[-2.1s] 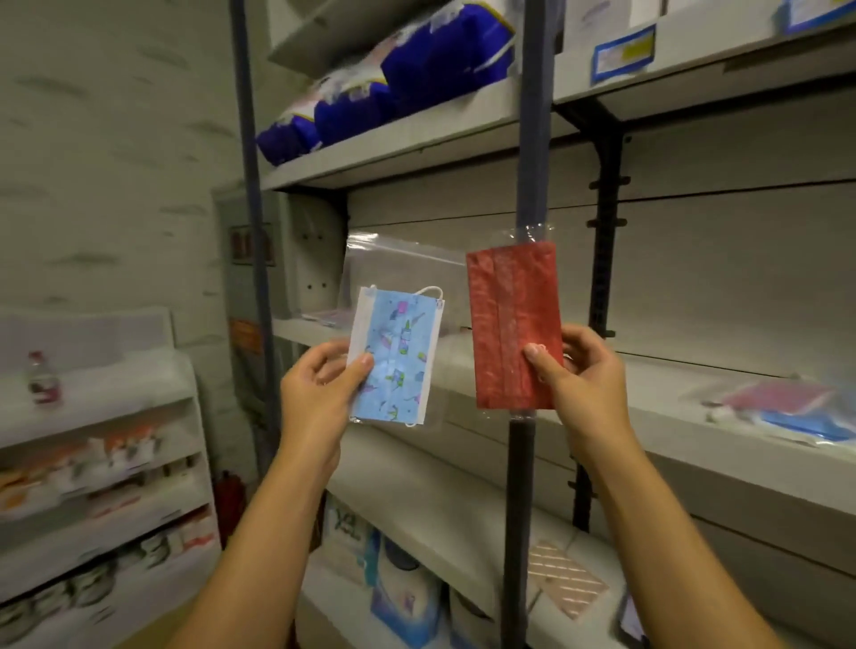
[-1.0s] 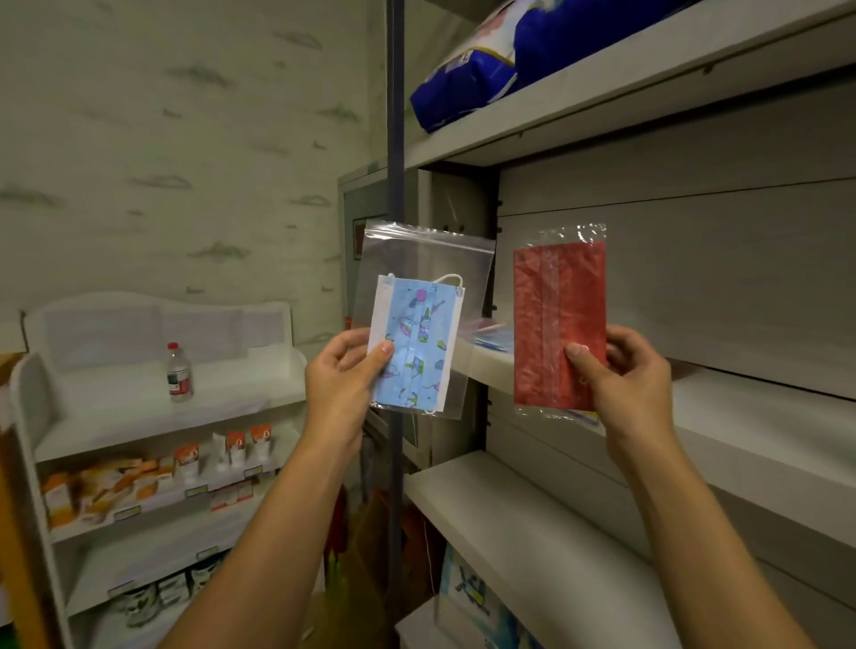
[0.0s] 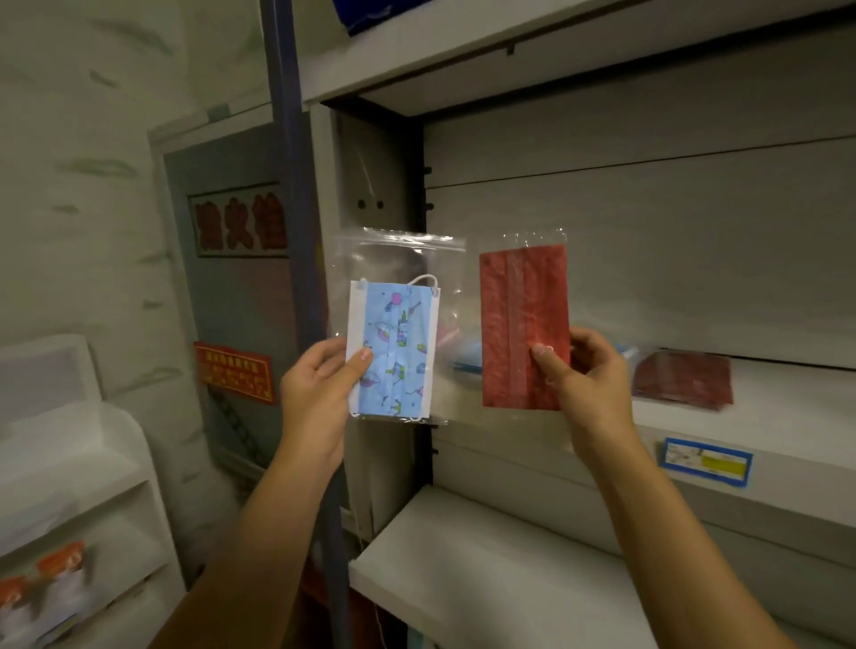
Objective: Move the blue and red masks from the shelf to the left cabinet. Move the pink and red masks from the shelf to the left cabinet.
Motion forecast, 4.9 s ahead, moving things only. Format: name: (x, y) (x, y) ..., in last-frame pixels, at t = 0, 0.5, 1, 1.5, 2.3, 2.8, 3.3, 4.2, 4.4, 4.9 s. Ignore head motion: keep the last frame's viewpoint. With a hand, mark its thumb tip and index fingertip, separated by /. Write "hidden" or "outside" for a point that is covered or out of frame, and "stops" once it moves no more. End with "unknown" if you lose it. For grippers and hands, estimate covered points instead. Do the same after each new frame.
blue patterned mask in clear bag: (395, 349) (453, 305) (570, 342) (577, 352) (583, 364) (576, 361) stops
red mask in clear wrapper: (524, 327) (612, 280) (704, 315) (695, 350) (684, 380) (681, 376) (690, 376) stops
left hand: (370, 355)/(360, 346) (435, 309)/(425, 303) (555, 330)/(544, 331) (552, 334)/(539, 332) (565, 346)/(537, 321) (566, 341)/(572, 331) (645, 365)/(638, 363) outside outside unknown
right hand: (535, 343)/(546, 332) (618, 292)/(626, 285) (701, 315)/(717, 305) (698, 351)/(707, 343) (720, 379)/(726, 383) (716, 374)/(733, 365) (834, 425)/outside unknown

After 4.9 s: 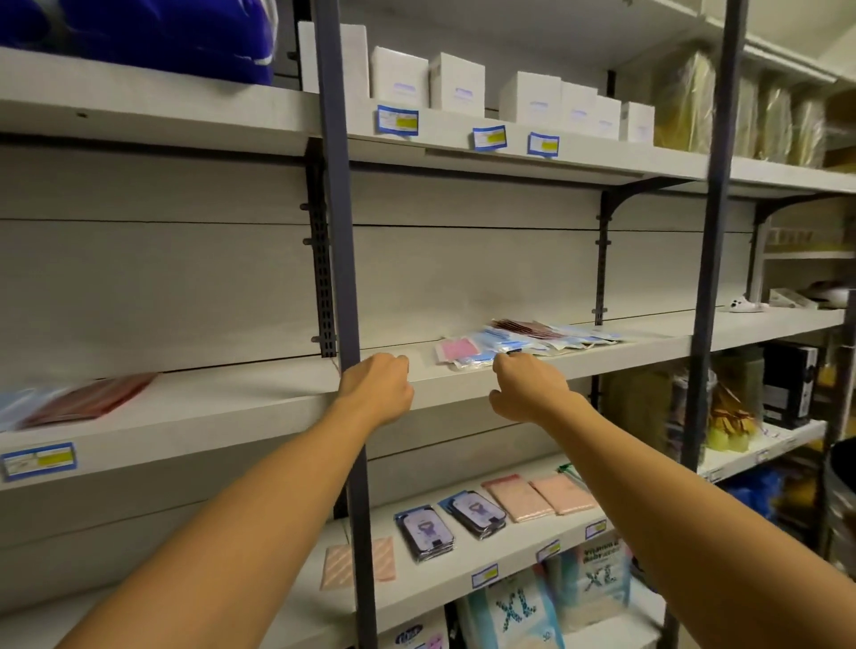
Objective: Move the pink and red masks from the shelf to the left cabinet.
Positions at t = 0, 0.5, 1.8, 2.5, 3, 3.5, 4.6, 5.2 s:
pink patterned mask in clear bag: (457, 349) (457, 349) (460, 344) (452, 352) (453, 350) (365, 409) outside outside
red mask in clear wrapper: (528, 329) (528, 329) (514, 328) (516, 341) (486, 328) (390, 364) (50, 467) outside
left hand: (400, 377)/(398, 369) (434, 352)/(430, 348) (464, 349)/(448, 347) (446, 348)/(419, 333) (443, 354)/(439, 338) (356, 428)/(333, 404) outside outside
right hand: (498, 388)/(499, 369) (524, 366)/(522, 353) (535, 325)/(540, 336) (534, 330)/(535, 333) (519, 317)/(518, 308) (435, 349)/(428, 338) (92, 444)/(100, 428) outside

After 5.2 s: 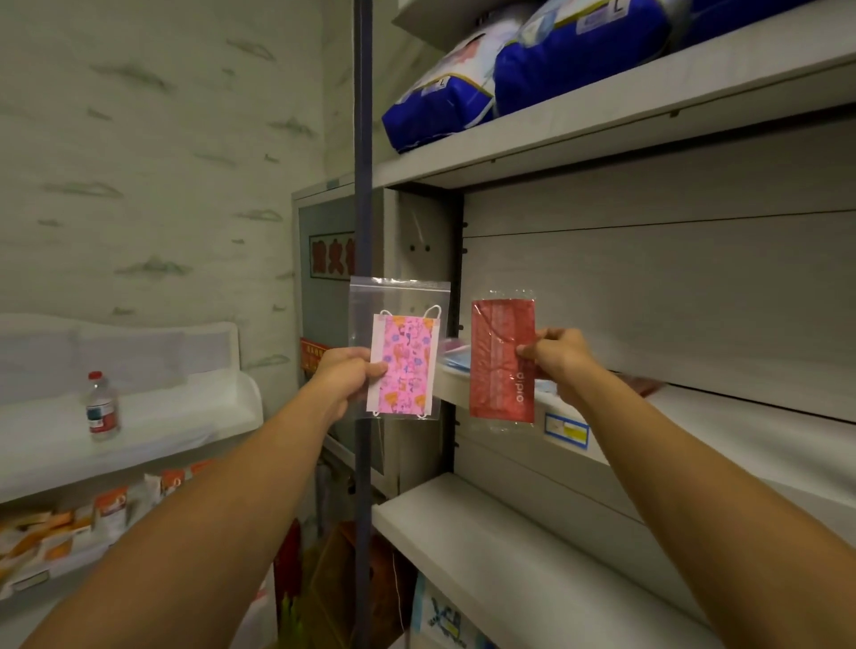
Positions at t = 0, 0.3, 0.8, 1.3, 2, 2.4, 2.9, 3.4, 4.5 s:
pink patterned mask in clear bag: (404, 364) (397, 353) (399, 336) (428, 336) (432, 343) stops
red mask in clear wrapper: (503, 359) (479, 350) (472, 336) (483, 333) (486, 326) (499, 325) (578, 342) (605, 384) (607, 390)
left hand: (385, 370)/(386, 364) (380, 357)/(381, 353) (384, 343)/(387, 338) (416, 338)/(412, 328) (425, 342)/(427, 332) (429, 338)/(423, 335) (481, 332)/(483, 319) (502, 340)/(508, 329) (536, 383)/(545, 380)
right hand: (520, 352)/(523, 343) (495, 342)/(497, 334) (485, 329)/(486, 324) (495, 327)/(496, 321) (499, 321)/(499, 316) (511, 318)/(514, 313) (589, 336)/(597, 331) (622, 378)/(628, 384) (688, 439)/(708, 423)

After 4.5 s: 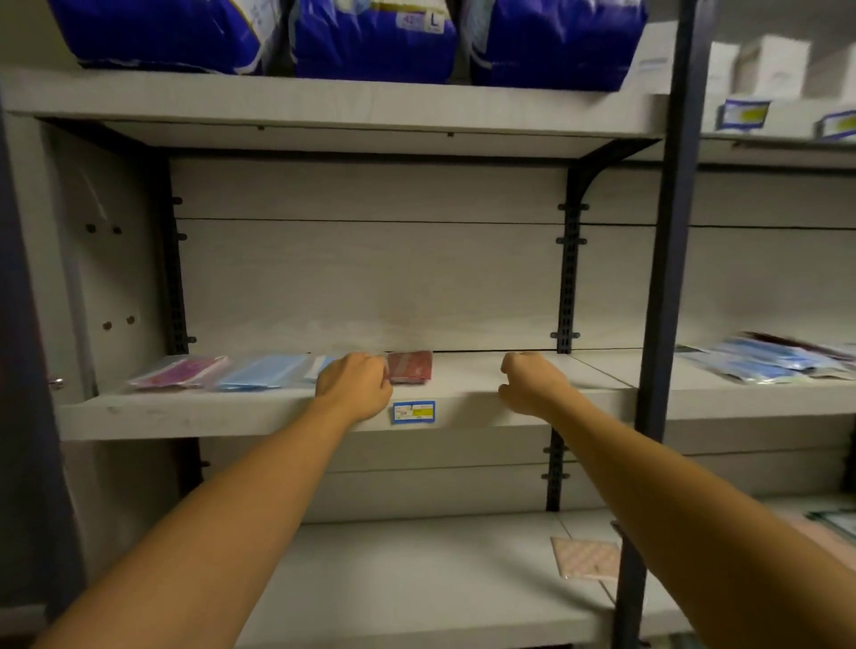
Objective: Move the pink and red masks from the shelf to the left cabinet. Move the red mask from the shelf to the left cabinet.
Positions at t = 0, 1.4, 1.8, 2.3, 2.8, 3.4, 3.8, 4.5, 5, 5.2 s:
red dipro mask in clear wrapper: hidden (815, 347) (815, 347) (815, 347) (815, 347) (815, 347) (799, 348) (767, 339) (777, 341) (768, 339)
left hand: (380, 377)/(381, 372) (740, 395)/(724, 382) (792, 378)/(776, 365) (776, 339)/(765, 333) (771, 330)/(759, 332) (803, 334)/(776, 340) (789, 338)/(766, 342) (738, 329)/(744, 324) (760, 336)/(753, 332) (751, 335)/(732, 323)
right hand: (506, 385)/(508, 370) outside outside outside outside outside (831, 337)/(828, 336) (800, 328)/(803, 344) (804, 338)/(807, 339) (800, 336)/(794, 334)

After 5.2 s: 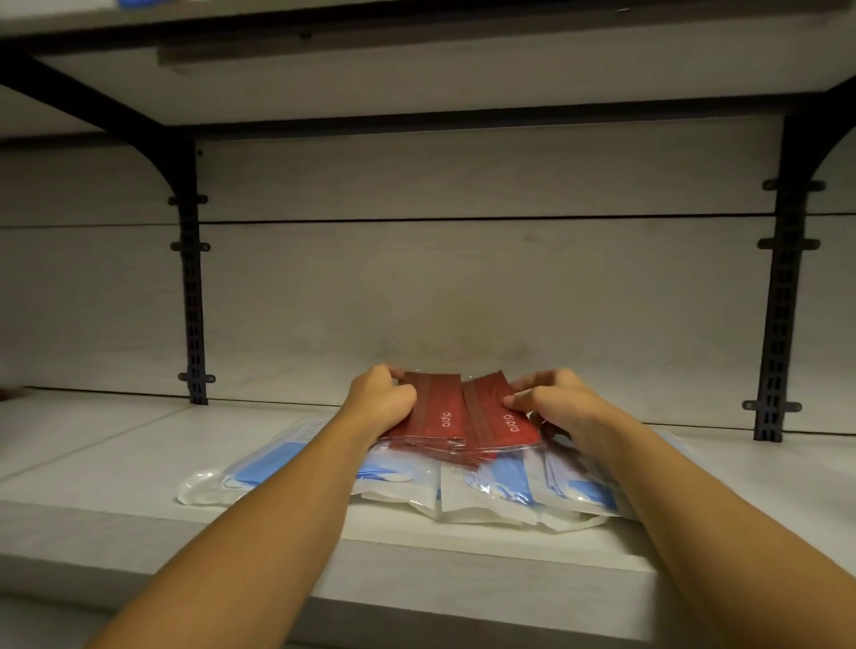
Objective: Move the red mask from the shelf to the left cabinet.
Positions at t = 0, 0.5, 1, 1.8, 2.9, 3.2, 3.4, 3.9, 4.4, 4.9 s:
red dipro mask in clear wrapper: (428, 407) (408, 368) (135, 378) outside outside outside outside outside outside outside
red dipro mask in clear wrapper: (499, 411) (478, 386) (291, 362) outside outside outside outside outside outside outside
left hand: (405, 396)/(403, 374) (390, 351)/(385, 348) (114, 363)/(123, 364) outside outside outside outside outside outside outside
right hand: (506, 405)/(510, 400) (501, 378)/(505, 375) (319, 353)/(317, 349) outside outside outside outside outside outside outside

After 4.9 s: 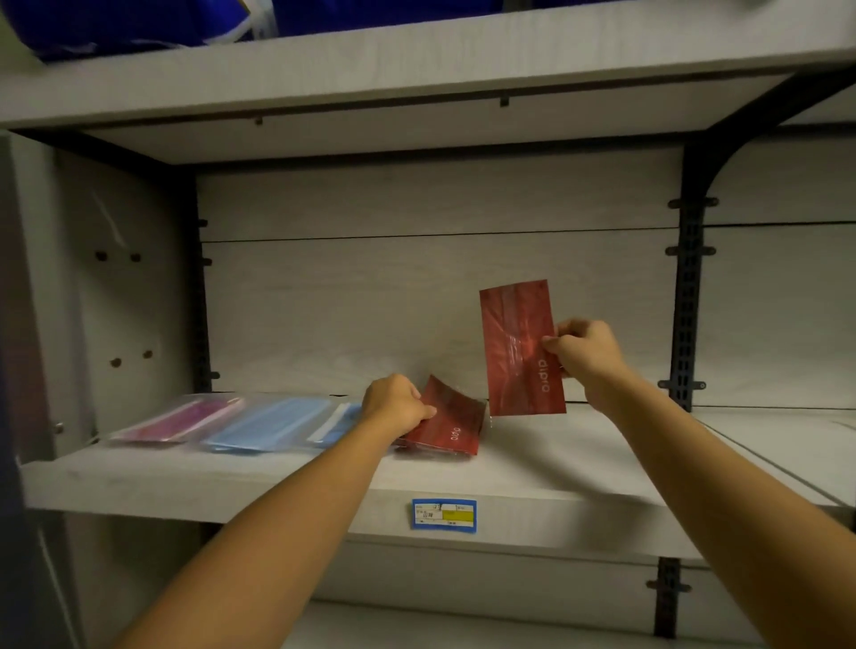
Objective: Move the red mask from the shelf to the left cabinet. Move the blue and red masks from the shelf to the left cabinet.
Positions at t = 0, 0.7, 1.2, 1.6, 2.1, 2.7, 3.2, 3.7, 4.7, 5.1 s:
red dipro mask in clear wrapper: (445, 418) (436, 440) hidden hidden hidden hidden hidden hidden hidden hidden
red dipro mask in clear wrapper: (522, 348) (456, 384) (445, 422) (445, 422) (445, 422) (445, 422) (445, 422) (445, 422) hidden hidden
left hand: (436, 408)/(419, 404) (376, 391)/(366, 387) (353, 407)/(350, 393) (420, 416)/(421, 407) (521, 446)/(520, 425) (708, 487)/(693, 476) outside outside outside outside
right hand: (545, 342)/(543, 343) (479, 375)/(484, 375) (476, 404)/(491, 414) (556, 436)/(557, 410) (682, 479)/(682, 456) outside outside outside outside outside

